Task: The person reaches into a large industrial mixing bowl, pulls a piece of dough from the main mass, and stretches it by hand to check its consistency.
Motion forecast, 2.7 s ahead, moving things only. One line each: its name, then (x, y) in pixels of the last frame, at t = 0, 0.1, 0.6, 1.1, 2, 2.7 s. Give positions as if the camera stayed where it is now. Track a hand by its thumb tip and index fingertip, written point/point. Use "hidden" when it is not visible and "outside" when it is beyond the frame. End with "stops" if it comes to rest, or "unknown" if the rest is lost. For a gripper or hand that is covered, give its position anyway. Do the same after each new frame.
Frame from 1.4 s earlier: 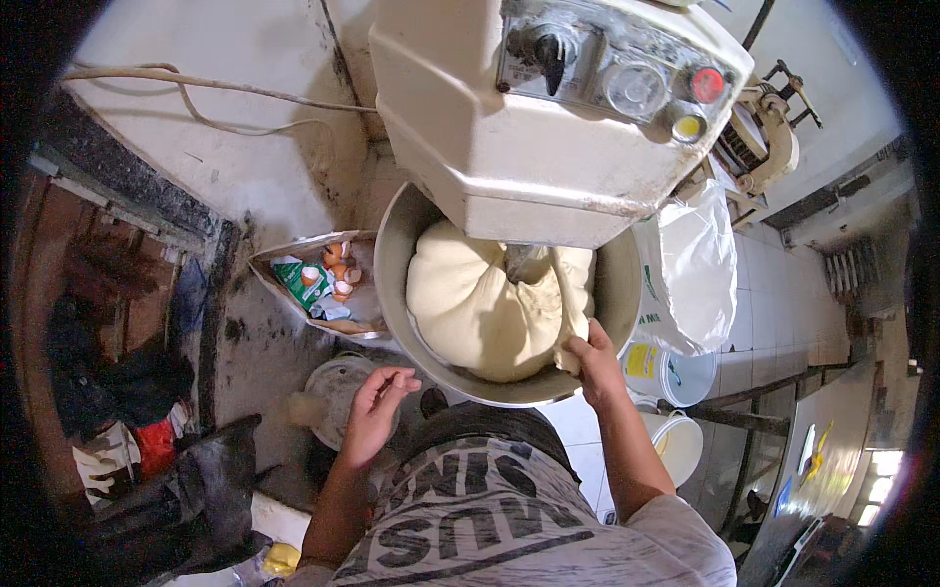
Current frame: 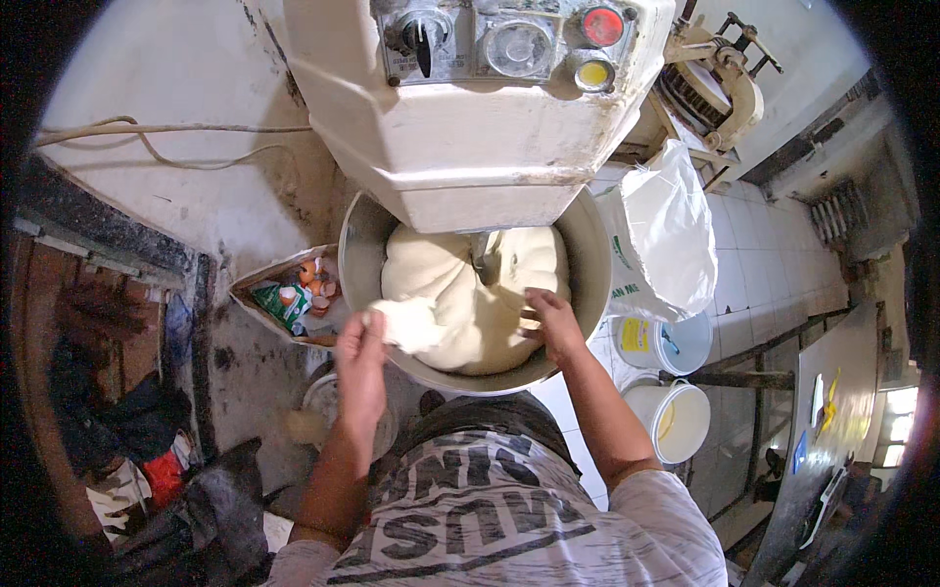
small piece of dough: (407, 323) (403, 310) (452, 341) (403, 328) (409, 356) (391, 320)
left hand: (379, 315)/(393, 313) (377, 306)/(388, 304) (395, 318)/(405, 312) (389, 329)/(410, 320) (399, 346)/(392, 334) (378, 329)/(389, 313)
right hand: (529, 289)/(522, 288) (521, 296)/(512, 296) (472, 284)/(458, 317) (412, 353)/(433, 281) (419, 330)/(411, 315) (428, 310)/(407, 302)

